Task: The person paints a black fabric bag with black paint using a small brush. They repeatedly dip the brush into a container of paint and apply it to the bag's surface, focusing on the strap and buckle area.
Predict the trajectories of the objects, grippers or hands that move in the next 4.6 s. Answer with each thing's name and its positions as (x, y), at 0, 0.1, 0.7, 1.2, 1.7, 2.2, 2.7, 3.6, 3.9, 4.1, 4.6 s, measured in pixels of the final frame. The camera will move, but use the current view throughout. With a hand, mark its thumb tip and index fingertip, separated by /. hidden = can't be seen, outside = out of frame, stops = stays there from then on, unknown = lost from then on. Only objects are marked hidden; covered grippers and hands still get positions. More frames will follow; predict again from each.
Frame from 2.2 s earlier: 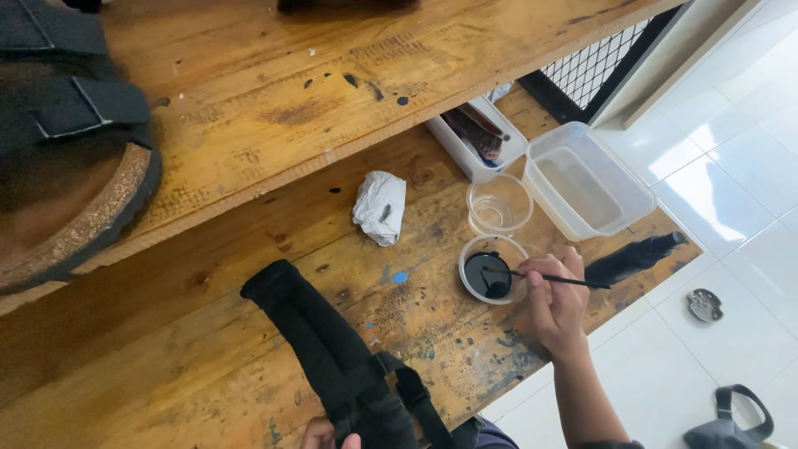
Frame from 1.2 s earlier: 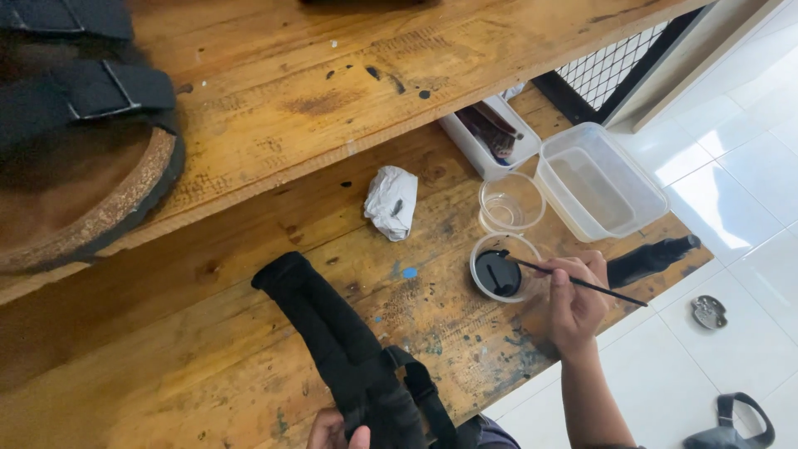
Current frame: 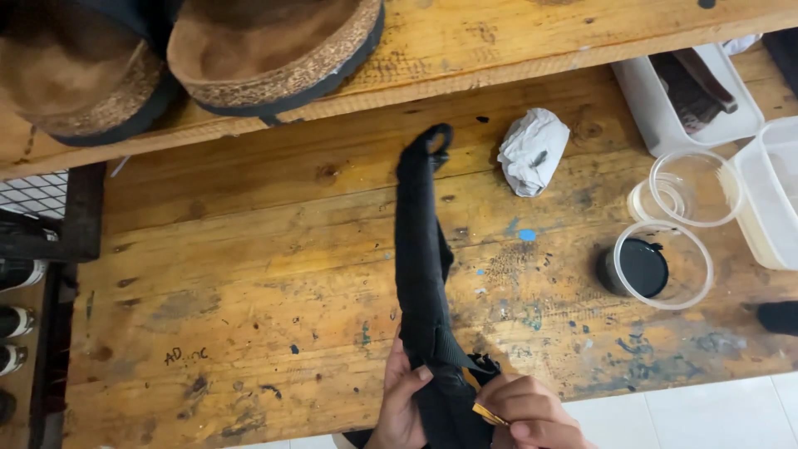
black fabric bag with padded strap: (426, 327) (422, 325) (415, 326) (413, 328) (411, 333) (403, 335) (401, 339) stops
small paintbrush: (509, 425) (505, 428) (487, 412) (483, 410) (482, 410) (491, 419) (485, 414) (485, 412) (492, 418) stops
left hand: (429, 366)/(409, 321) (430, 367)/(404, 318) (432, 369)/(397, 323) (431, 371)/(397, 324) (429, 372)/(394, 329) (425, 378)/(407, 329) stops
right hand: (523, 443)/(516, 423) (516, 444)/(512, 425) (492, 410)/(481, 402) (486, 416)/(480, 404) (488, 408)/(479, 398) (495, 418)/(478, 405) (481, 426)/(491, 413) (493, 433)/(489, 411) (493, 428)/(495, 417) (492, 433)/(495, 418) (493, 428)/(490, 421)

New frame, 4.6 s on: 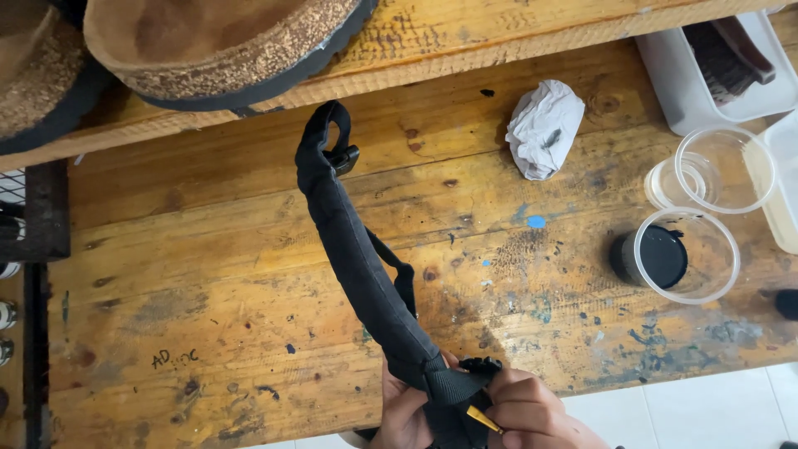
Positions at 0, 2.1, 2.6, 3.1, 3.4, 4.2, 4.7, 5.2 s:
black fabric bag with padded strap: (400, 337) hidden hidden hidden (416, 324) (418, 314) stops
small paintbrush: (503, 433) (759, 272) (755, 269) outside (603, 411) (512, 414) (506, 406) (507, 407)
right hand: (508, 441)/(504, 435) (706, 258)/(710, 255) (703, 256)/(710, 253) (762, 275)/(765, 284) (627, 437)/(613, 417) (517, 420)/(502, 399) (508, 417)/(503, 398) (499, 416)/(505, 400)

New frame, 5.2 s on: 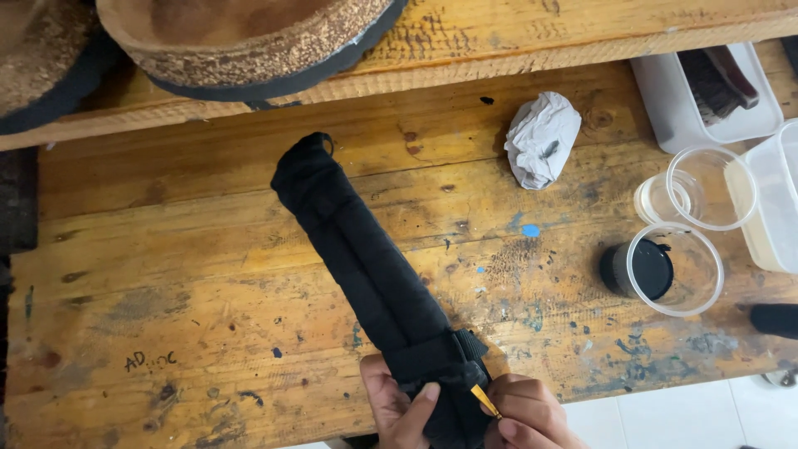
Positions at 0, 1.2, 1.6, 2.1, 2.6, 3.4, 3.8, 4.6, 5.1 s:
black fabric bag with padded strap: (407, 324) (413, 318) (414, 318) (432, 326) (479, 288) (459, 275) stops
small paintbrush: (501, 419) (510, 435) (524, 447) outside outside (753, 304) (783, 331) (569, 401) (554, 385)
left hand: (430, 383)/(401, 373) (429, 375)/(403, 367) (429, 375)/(403, 368) (434, 370)/(407, 352) (472, 310)/(474, 264) (456, 305)/(444, 254) (454, 306)/(439, 256) (472, 339)/(446, 292) (470, 340)/(444, 312)
right hand: (492, 428)/(500, 412) (494, 439)/(494, 411) (503, 439)/(499, 413) (626, 437)/(579, 427) (773, 290)/(762, 289) (728, 277)/(710, 288) (749, 290)/(723, 292) (563, 404)/(564, 385) (551, 395)/(557, 373)

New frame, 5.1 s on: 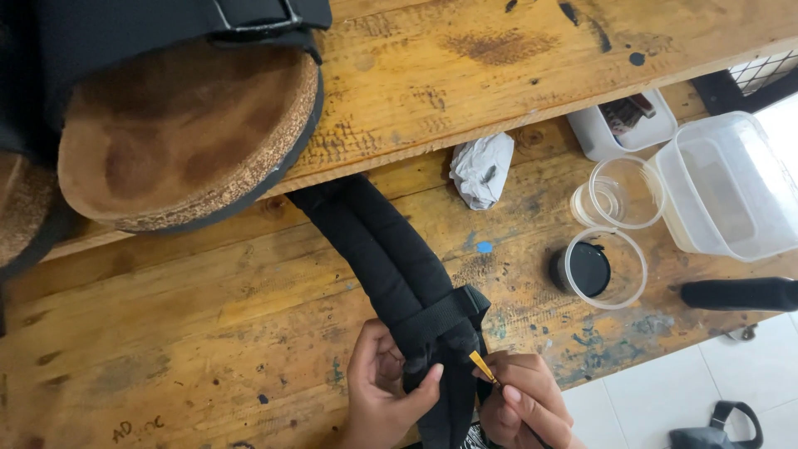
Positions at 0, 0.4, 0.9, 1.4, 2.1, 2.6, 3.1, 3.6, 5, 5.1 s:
black fabric bag with padded strap: (418, 303) (417, 304) (418, 304) (418, 305) (419, 307) (419, 307) (418, 310) (397, 311) (412, 309) (411, 309)
small paintbrush: (509, 397) (509, 396) (511, 396) (515, 397) (516, 406) (509, 403) (510, 407) (712, 328) (553, 422) (519, 423)
left hand: (438, 363)/(412, 341) (439, 366)/(411, 336) (439, 365)/(411, 334) (438, 365)/(410, 334) (438, 368)/(412, 332) (439, 368)/(411, 340) (440, 371)/(412, 342) (433, 375)/(394, 345) (441, 372)/(408, 348) (442, 373)/(406, 354)
right hand: (508, 405)/(510, 385) (509, 409)/(510, 387) (505, 402)/(511, 383) (518, 401)/(509, 387) (524, 407)/(514, 394) (511, 405)/(502, 391) (513, 409)/(504, 396) (663, 287)/(659, 290) (555, 428)/(552, 412) (523, 430)/(516, 411)

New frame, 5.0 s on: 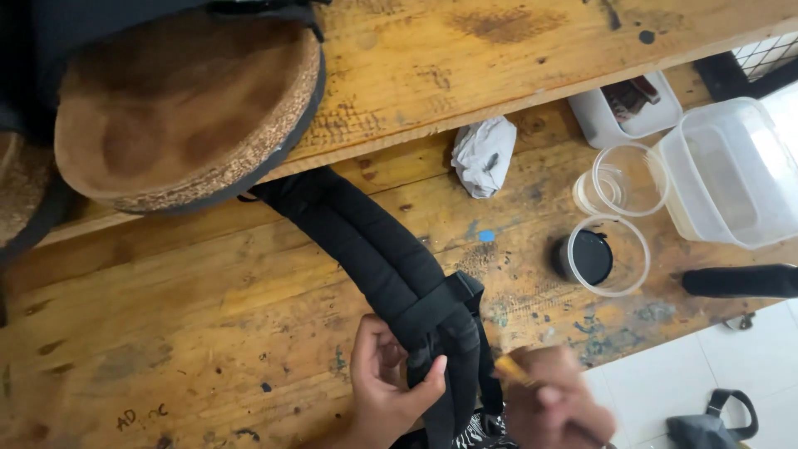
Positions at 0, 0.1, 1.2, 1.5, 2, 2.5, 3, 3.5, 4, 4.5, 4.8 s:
black fabric bag with padded strap: (414, 296) (413, 296) (421, 301) (420, 302) (421, 302) (423, 304) (421, 304) (441, 286) stops
small paintbrush: (555, 405) (522, 407) (509, 399) (507, 399) (507, 409) (507, 409) (506, 400) (508, 404) (503, 392) (508, 390) (514, 390)
left hand: (444, 358)/(411, 335) (444, 359)/(409, 341) (448, 367)/(412, 345) (447, 367)/(412, 344) (446, 370)/(412, 348) (447, 369)/(412, 349) (448, 368)/(410, 352) (443, 361)/(420, 352) (436, 361)/(423, 363) stops
right hand: (557, 412)/(554, 396) (525, 414)/(518, 396) (510, 398)/(501, 384) (508, 396)/(499, 382) (508, 411)/(495, 394) (510, 413)/(495, 397) (513, 402)/(500, 387) (521, 421)/(512, 399) (514, 404)/(506, 383) (521, 404)/(508, 387) (531, 403)/(517, 387)

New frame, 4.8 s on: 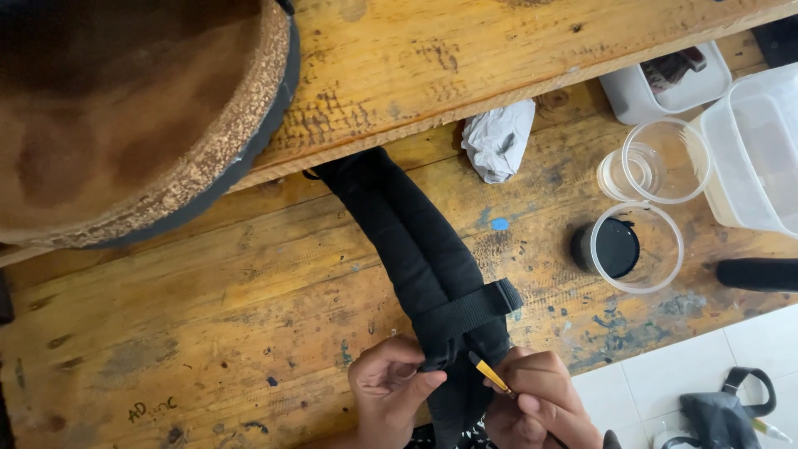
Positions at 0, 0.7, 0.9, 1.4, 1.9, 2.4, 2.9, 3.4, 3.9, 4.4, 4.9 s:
small paintbrush: (522, 405) (522, 402) (525, 414) (519, 420) (521, 414) (511, 422) (511, 417) (501, 413) (493, 416) (502, 420) (502, 417)
right hand: (541, 421)/(526, 401) (538, 418)/(524, 394) (540, 428)/(528, 409) (535, 435)/(522, 415) (537, 437)/(527, 412) (504, 416)/(508, 416) (514, 428)/(510, 413) (505, 425)/(503, 409) (493, 425)/(496, 413) (498, 424)/(507, 410) (506, 429)/(504, 411)

